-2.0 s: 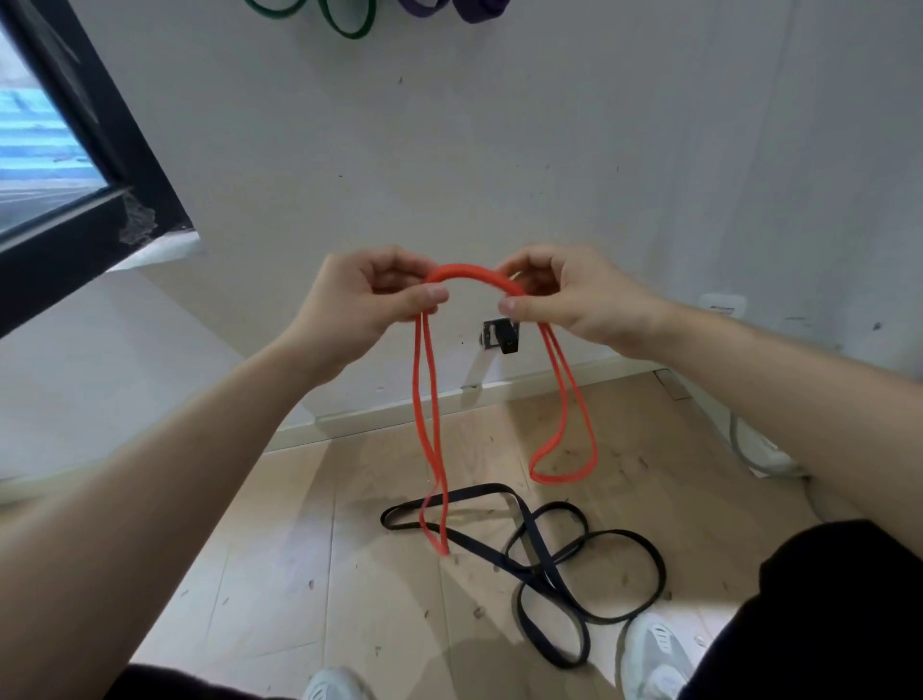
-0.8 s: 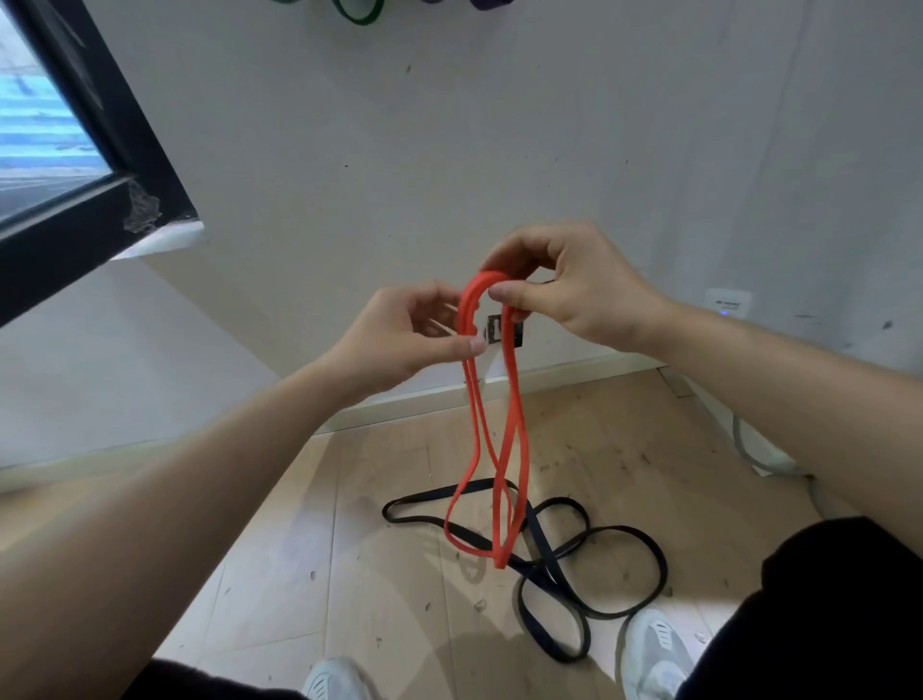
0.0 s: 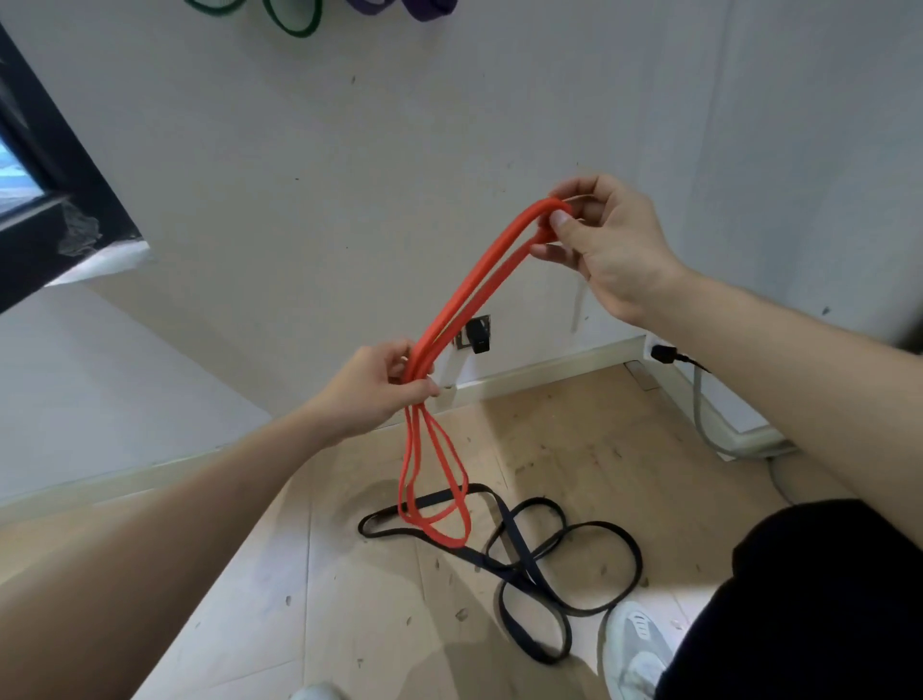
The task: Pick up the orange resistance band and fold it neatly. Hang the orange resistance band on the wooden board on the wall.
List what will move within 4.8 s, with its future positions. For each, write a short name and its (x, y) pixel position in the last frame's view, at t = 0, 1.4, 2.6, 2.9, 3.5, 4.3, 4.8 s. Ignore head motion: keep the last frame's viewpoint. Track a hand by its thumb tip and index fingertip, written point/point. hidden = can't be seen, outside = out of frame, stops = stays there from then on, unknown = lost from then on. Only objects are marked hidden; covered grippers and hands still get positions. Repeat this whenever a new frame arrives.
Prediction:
orange resistance band: (450, 318) (440, 283) (349, 42) outside outside outside outside
left hand: (436, 392)/(432, 377) (428, 365)/(428, 350) (393, 165)/(383, 144) outside outside outside (504, 61)/(507, 22)
right hand: (555, 222)/(551, 205) (492, 264)/(482, 262) (444, 148)/(435, 114) outside outside outside (543, 56)/(540, 28)

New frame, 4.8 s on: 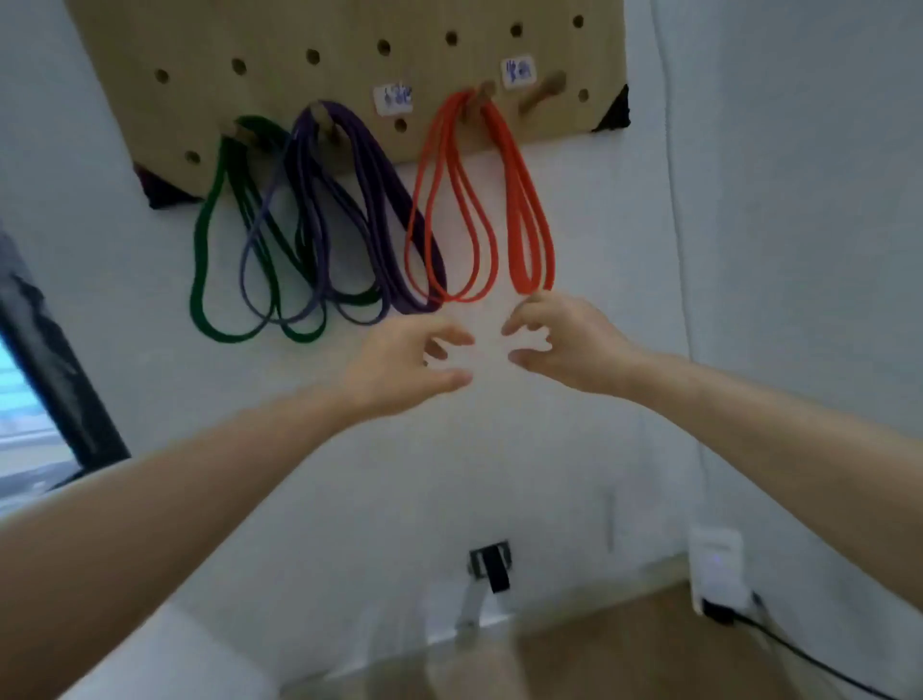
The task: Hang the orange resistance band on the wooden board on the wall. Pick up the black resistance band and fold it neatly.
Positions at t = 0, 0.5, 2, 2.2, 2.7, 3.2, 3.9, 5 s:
left hand: (471, 375)/(473, 340) outside outside outside/(352, 695) outside (295, 612)/(306, 601) (199, 591)/(208, 584) outside/(462, 683)
right hand: (511, 358)/(507, 334) outside (448, 658)/(453, 649) (390, 609)/(396, 588) (418, 631)/(416, 614) outside outside (402, 630)/(398, 621)

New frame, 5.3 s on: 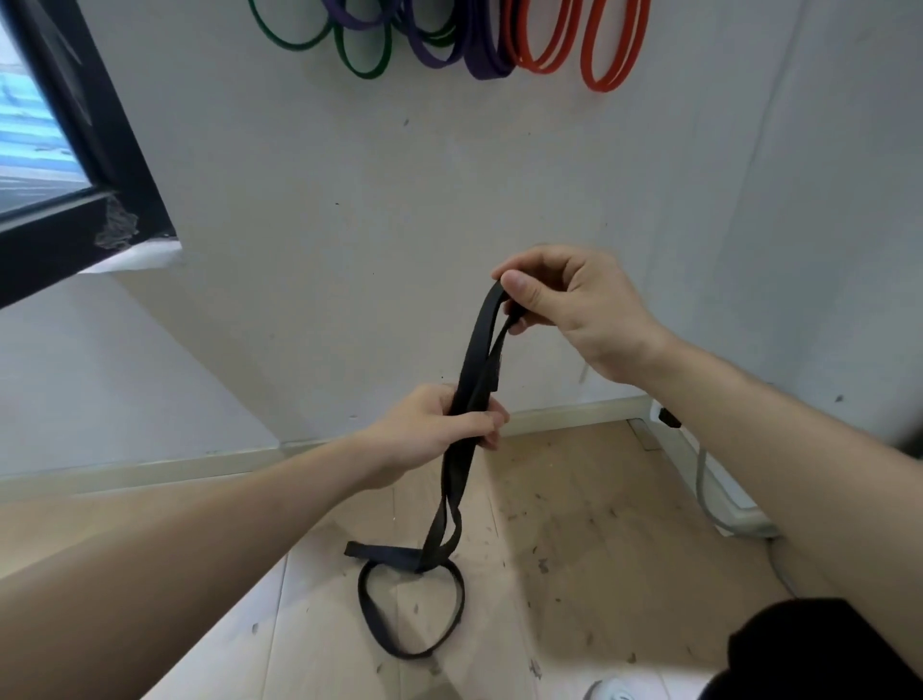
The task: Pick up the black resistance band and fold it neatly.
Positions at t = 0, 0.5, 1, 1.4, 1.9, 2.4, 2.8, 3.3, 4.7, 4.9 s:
black resistance band: (456, 476) (427, 453) (393, 477) (407, 487) (428, 450) (398, 419) (388, 433) (401, 444) (422, 385) (433, 358)
left hand: (496, 419)/(502, 419) (459, 380)/(455, 354) (430, 370)/(441, 361) (440, 390)/(440, 361) (453, 417)/(441, 407) (435, 389)/(425, 384) (432, 367)/(436, 344) (437, 400)/(437, 383) (443, 410)/(437, 393) (441, 401)/(432, 385)
right hand: (506, 283)/(498, 283) (562, 314)/(548, 315) (510, 399)/(475, 364) (450, 386)/(443, 379) (477, 317)/(467, 312) (541, 310)/(530, 307) (513, 423)/(504, 407) (449, 362)/(439, 353) (470, 311)/(460, 303) (513, 268)/(502, 267)

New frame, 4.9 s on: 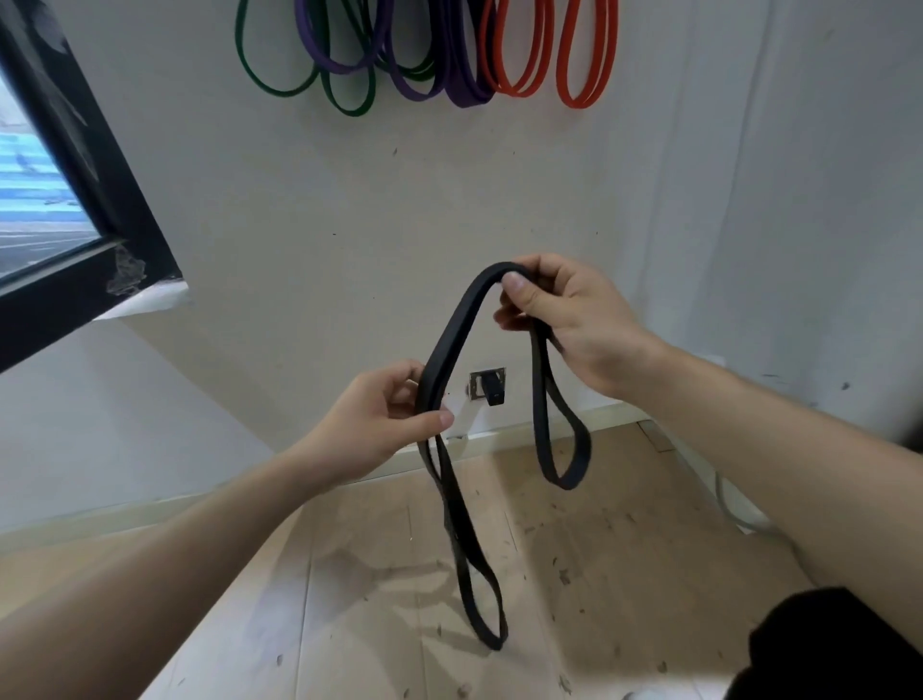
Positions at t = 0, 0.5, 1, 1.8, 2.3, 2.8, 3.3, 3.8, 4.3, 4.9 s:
black resistance band: (436, 378) (451, 329) (442, 374) (471, 333) (456, 370) (478, 321) (481, 357) (479, 362) (480, 346) (477, 373)
left hand: (446, 419)/(436, 404) (431, 373)/(436, 344) (446, 398)/(443, 362) (424, 397)/(426, 383) (455, 409)/(455, 390) (439, 424)/(429, 416) (427, 366)/(429, 358) (473, 401)/(462, 372) (462, 404)/(456, 366) (465, 403)/(453, 360)
right hand: (506, 286)/(495, 285) (495, 362)/(491, 337) (458, 385)/(446, 371) (529, 356)/(516, 325) (470, 378)/(459, 364) (529, 302)/(524, 291) (548, 402)/(535, 383) (476, 381)/(469, 365) (512, 351)/(499, 338) (465, 392)/(453, 370)

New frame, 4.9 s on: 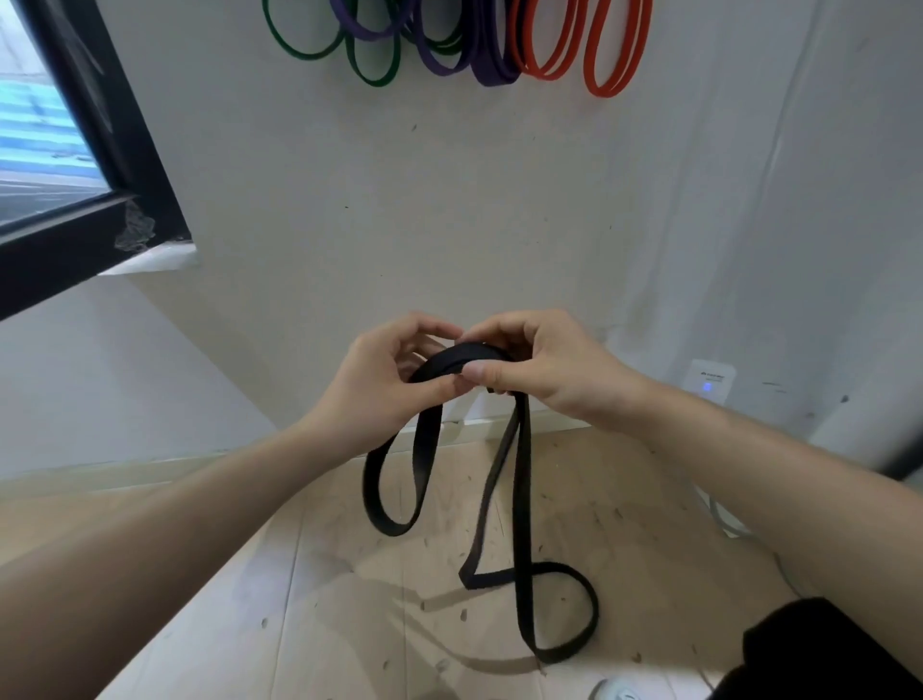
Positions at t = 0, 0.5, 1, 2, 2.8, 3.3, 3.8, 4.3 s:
black resistance band: (483, 354) (525, 430) (573, 406) (591, 418) (556, 425) (519, 455) (494, 471) (486, 400)
left hand: (468, 381)/(459, 339) (452, 463)/(445, 429) (447, 458)/(441, 434) (431, 414)/(452, 405) (382, 438)/(402, 422) (489, 435)/(489, 393) (480, 417)/(473, 410) (398, 327)/(400, 328)
right hand: (470, 371)/(459, 349) (517, 339)/(503, 323) (563, 332)/(552, 321) (581, 343)/(574, 338) (549, 360)/(534, 349) (510, 409)/(491, 382) (486, 428)/(475, 396) (503, 455)/(496, 443)

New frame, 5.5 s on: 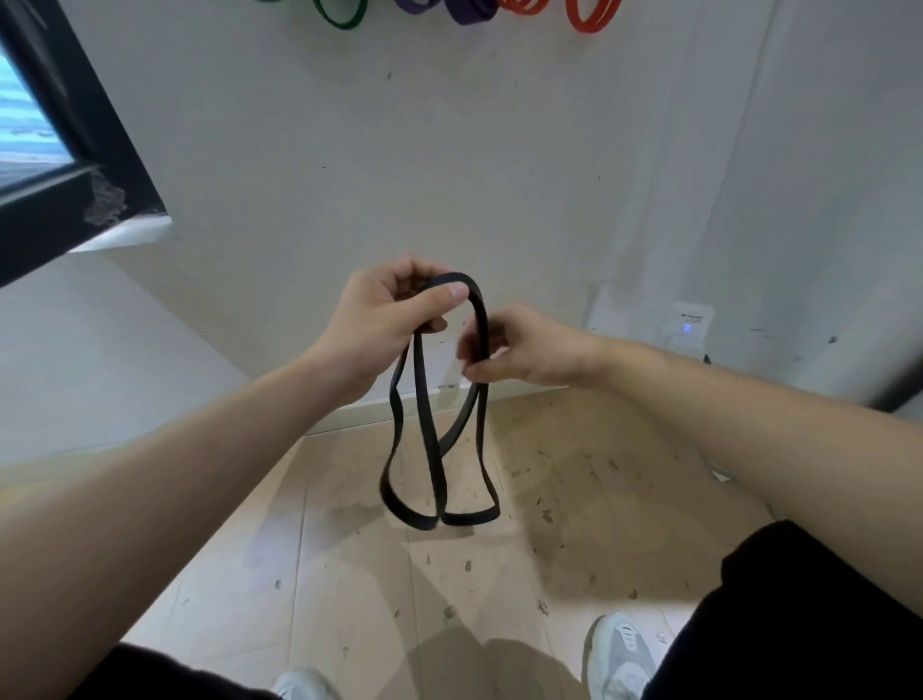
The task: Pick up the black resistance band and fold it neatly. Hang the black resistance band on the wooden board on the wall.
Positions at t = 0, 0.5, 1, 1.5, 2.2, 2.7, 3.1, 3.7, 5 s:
black resistance band: (476, 310) (451, 277) (456, 297) (478, 392) (480, 357) (464, 404) (443, 364) (470, 271) outside
left hand: (458, 290)/(457, 286) (424, 311)/(423, 297) (441, 315)/(443, 300) (501, 408)/(495, 364) (486, 394)/(483, 394) (477, 380)/(479, 381) (458, 394)/(453, 383) (484, 336)/(481, 307) outside
right hand: (468, 374)/(463, 359) (467, 310)/(460, 297) (466, 319)/(432, 281) (478, 308)/(470, 286) (597, 244)/(583, 217) (510, 391)/(484, 346) (468, 364)/(477, 364) (521, 229)/(515, 238) outside

